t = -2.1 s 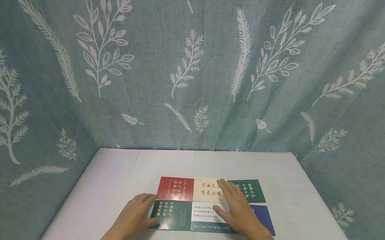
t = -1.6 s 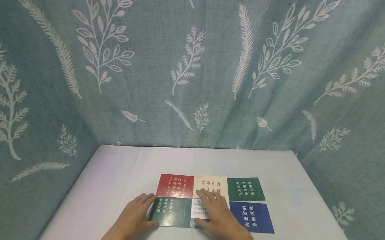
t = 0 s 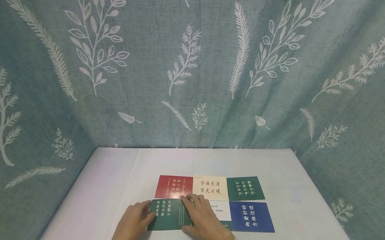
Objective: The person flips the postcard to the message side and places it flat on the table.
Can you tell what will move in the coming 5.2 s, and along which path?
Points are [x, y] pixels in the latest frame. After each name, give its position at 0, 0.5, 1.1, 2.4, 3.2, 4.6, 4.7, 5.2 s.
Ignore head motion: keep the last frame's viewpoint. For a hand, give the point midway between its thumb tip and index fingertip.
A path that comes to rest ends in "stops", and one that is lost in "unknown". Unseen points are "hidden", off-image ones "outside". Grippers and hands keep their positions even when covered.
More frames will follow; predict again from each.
dark green postcard with white back: [169, 214] [169, 214] [170, 214] [168, 215] [169, 210] [172, 205] stops
right hand: [176, 209] [176, 210] [185, 200] [181, 210] [183, 207] [186, 201] stops

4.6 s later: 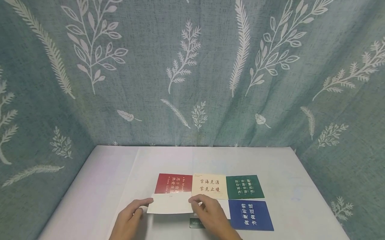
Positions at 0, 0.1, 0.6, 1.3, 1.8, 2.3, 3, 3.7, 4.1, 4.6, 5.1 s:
dark green postcard with white back: [171, 203] [171, 203] [170, 203] [169, 211] stops
left hand: [142, 202] [143, 201] [147, 202] [149, 209] [148, 212] [150, 212] [150, 210] [175, 201] [189, 206] [192, 210] [192, 209]
right hand: [185, 200] [185, 200] [184, 201] [181, 212] [180, 214] [181, 214] [183, 210] [216, 198] [218, 206] [218, 210] [217, 210]

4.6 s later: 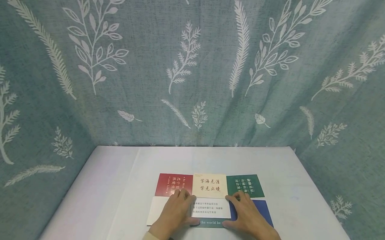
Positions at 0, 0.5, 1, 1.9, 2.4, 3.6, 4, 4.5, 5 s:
white postcard with teal stripe: [211, 213] [211, 212] [211, 212] [211, 213] [211, 202] [211, 191] [212, 192] [214, 196] [214, 195]
left hand: [193, 209] [193, 208] [194, 207] [190, 202] [188, 198] [189, 185] [190, 188] [189, 192] [189, 194]
right hand: [218, 209] [218, 209] [218, 209] [223, 206] [225, 197] [224, 189] [225, 191] [227, 193] [229, 192]

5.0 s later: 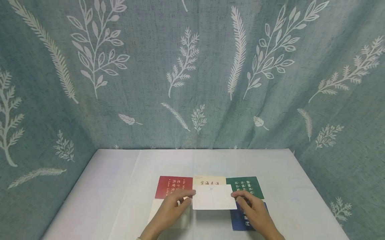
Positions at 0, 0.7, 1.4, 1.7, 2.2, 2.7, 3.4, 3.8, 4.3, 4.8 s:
white postcard with teal stripe: [214, 197] [213, 197] [211, 213] stops
left hand: [189, 195] [189, 195] [187, 215] [188, 215] [189, 216] [188, 216] [189, 208] [194, 206] stops
right hand: [229, 194] [224, 197] [221, 213] [221, 215] [220, 214] [221, 215] [237, 207] [255, 208] [256, 214] [261, 215]

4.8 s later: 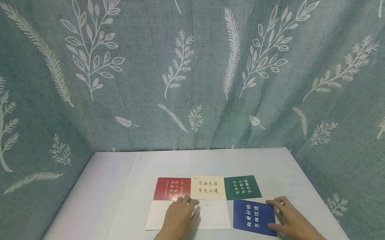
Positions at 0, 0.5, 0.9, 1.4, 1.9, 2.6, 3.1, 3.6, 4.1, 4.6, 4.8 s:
blue postcard with white back: [254, 217] [253, 217] [252, 208] [242, 202] [234, 202] [217, 195] [209, 190] stops
left hand: [193, 206] [193, 205] [193, 203] [199, 189] [209, 192] [194, 187] [186, 184] stops
right hand: [259, 213] [261, 207] [262, 203] [252, 198] [245, 197] [229, 191] [220, 186] stops

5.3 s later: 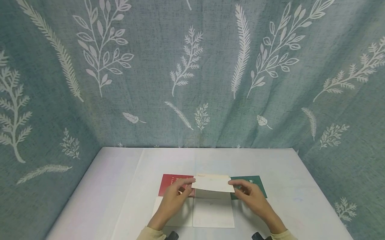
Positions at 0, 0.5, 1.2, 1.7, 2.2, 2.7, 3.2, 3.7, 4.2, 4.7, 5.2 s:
blue postcard with white back: [213, 183] [213, 185] [216, 189] [238, 198] [253, 209] [254, 213] stops
left hand: [189, 182] [188, 183] [194, 185] [215, 194] [230, 209] [232, 211] [231, 213] [231, 215] [224, 203] [197, 186] [173, 181]
right hand: [226, 185] [226, 185] [229, 187] [248, 196] [263, 206] [264, 211] [263, 213] [264, 215] [262, 200] [247, 184] [226, 178]

